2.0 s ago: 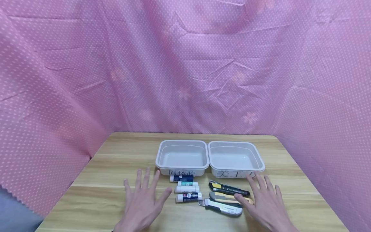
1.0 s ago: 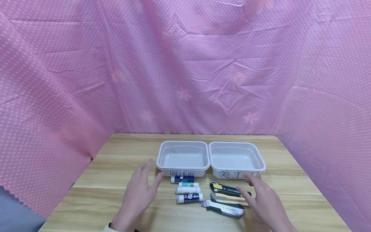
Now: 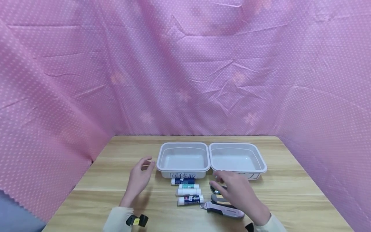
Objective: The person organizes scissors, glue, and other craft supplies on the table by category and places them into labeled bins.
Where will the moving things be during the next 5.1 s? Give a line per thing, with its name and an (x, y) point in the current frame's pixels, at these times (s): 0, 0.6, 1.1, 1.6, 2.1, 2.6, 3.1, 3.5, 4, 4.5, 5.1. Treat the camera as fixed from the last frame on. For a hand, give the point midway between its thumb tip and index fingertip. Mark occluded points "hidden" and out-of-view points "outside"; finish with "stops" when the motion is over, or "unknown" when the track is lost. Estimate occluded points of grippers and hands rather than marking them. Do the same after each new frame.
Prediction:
navy glue stick with white ends: (190, 200) (190, 200) (190, 200) (191, 200) (191, 198) (191, 198) (192, 200) (194, 200) (192, 198) (191, 194) (189, 184)
left hand: (151, 159) (157, 163) stops
right hand: (208, 180) (198, 187) (194, 192) (194, 198) (195, 199) (195, 199) (196, 200) (198, 198) (195, 197) (194, 194) (194, 184)

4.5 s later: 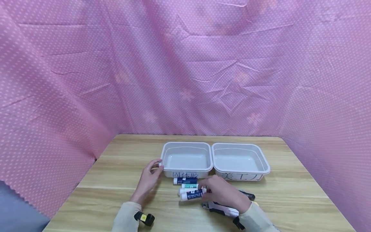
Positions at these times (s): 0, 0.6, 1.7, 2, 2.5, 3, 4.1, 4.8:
navy glue stick with white ends: (194, 194) (193, 184) (193, 157) (196, 156) (196, 158) (197, 159) (196, 162) (200, 169)
right hand: (197, 194) (197, 184) (198, 162) (200, 161) (200, 162) stops

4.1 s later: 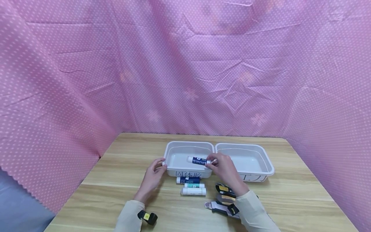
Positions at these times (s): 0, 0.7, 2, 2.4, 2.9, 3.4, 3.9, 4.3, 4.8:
navy glue stick with white ends: (199, 161) (202, 168) (185, 157) stops
right hand: (203, 163) (205, 162) (202, 171) (201, 177) (199, 185) (199, 193) (200, 196) (200, 198) (197, 196)

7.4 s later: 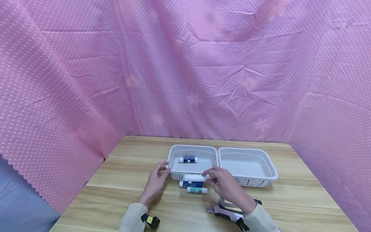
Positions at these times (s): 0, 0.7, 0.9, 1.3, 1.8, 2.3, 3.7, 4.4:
white glue stick: (197, 178) (200, 169) (201, 168) (203, 167) (205, 167) (207, 169) (207, 166) (207, 166)
right hand: (201, 179) (205, 171) (206, 170) (208, 169) (209, 167) (210, 168) (201, 181) (199, 188)

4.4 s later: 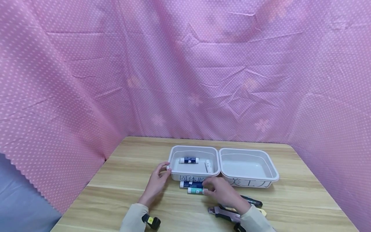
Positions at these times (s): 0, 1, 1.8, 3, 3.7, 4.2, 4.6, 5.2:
green and white glue stick: (198, 191) (198, 193) (200, 196) (200, 191) (199, 186) (199, 180) (200, 172) (202, 166)
right hand: (199, 189) (200, 197) (203, 196) (202, 191) (202, 187) (202, 180) (203, 174) (205, 169)

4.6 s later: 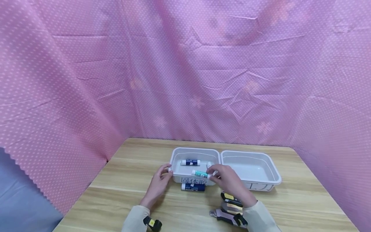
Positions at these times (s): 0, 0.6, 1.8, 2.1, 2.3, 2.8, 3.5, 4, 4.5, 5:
right hand: (205, 176) (207, 171) (207, 172) (207, 172) (207, 172) (201, 175) (194, 190) (195, 193) (196, 195) (196, 195)

